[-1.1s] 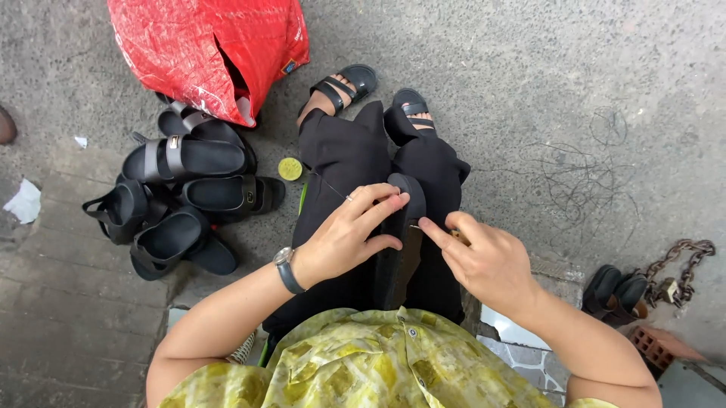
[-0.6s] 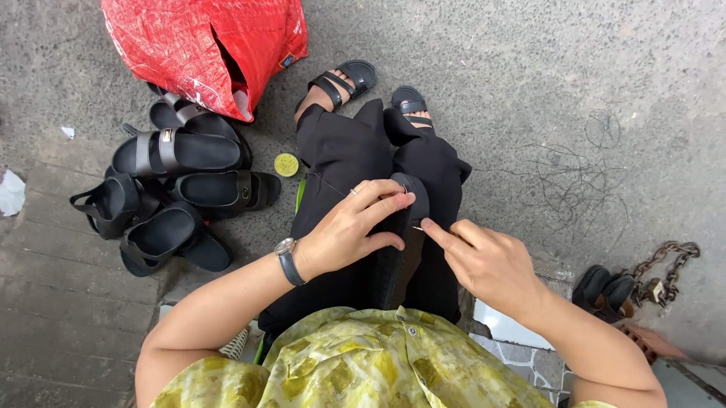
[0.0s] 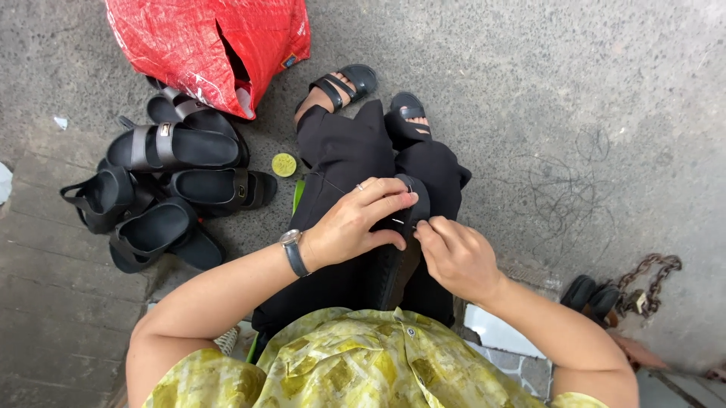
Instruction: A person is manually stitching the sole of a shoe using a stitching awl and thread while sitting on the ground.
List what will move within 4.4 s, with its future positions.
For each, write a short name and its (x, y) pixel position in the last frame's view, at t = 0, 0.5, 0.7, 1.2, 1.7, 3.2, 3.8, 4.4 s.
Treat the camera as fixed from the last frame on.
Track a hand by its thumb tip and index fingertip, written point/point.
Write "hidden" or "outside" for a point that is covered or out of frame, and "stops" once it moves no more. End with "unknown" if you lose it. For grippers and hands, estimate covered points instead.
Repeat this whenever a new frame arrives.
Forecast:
wooden-handled stitching awl: (429, 229) (426, 233) (428, 233) (436, 239) (445, 246) (506, 231) hidden hidden
red-handled cutters: hidden hidden hidden hidden hidden (483, 260) (464, 253) (453, 243)
left hand: (410, 244)/(414, 200) (384, 240)/(396, 237) (394, 240)/(398, 220) (407, 241)/(400, 212) (405, 245)/(393, 226) (305, 172)/(298, 158) (447, 240)/(447, 234) (426, 240)/(424, 241)
right hand: (426, 238)/(417, 223) (422, 239)/(423, 222) (432, 242)/(422, 223) (439, 283)/(417, 261) (428, 238)/(432, 228) (489, 238)/(497, 228) (470, 260)/(470, 257) (439, 248)/(449, 227)

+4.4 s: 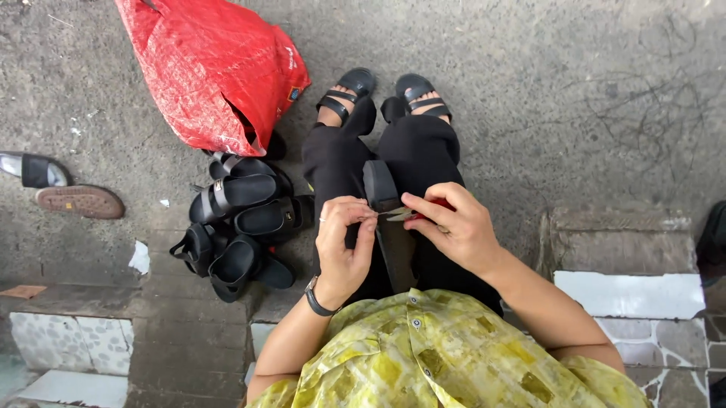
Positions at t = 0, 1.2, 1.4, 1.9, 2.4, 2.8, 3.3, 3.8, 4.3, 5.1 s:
black slide sandal with brown straps: (390, 227) (390, 227) (390, 227) (373, 210) (374, 209) (381, 217) (387, 232) (365, 253) (363, 233) (185, 285)
wooden-handled stitching awl: hidden (377, 232) (373, 231) hidden hidden hidden hidden (469, 361) (460, 348) (436, 306)
red-handled cutters: (413, 211) (344, 227) (339, 228) (485, 194) (497, 216) (499, 225) (507, 332) (507, 332) (507, 332) hidden
left hand: (372, 216)/(371, 217) (348, 234)/(346, 236) (346, 236)/(344, 239) (413, 275)/(347, 209) (408, 264)/(355, 208) (412, 271)/(354, 214) (364, 293)/(342, 229) (361, 314)/(374, 274) (367, 261)/(366, 249) (183, 297)/(189, 292)
right hand: (408, 219)/(406, 196) (387, 210)/(377, 202) (386, 209)/(381, 206) (495, 201)/(494, 180) (505, 225)/(502, 214) (498, 222)/(501, 209) (541, 253)/(546, 233) (436, 362)/(426, 335) (426, 342)/(424, 310) (410, 297)/(404, 282)

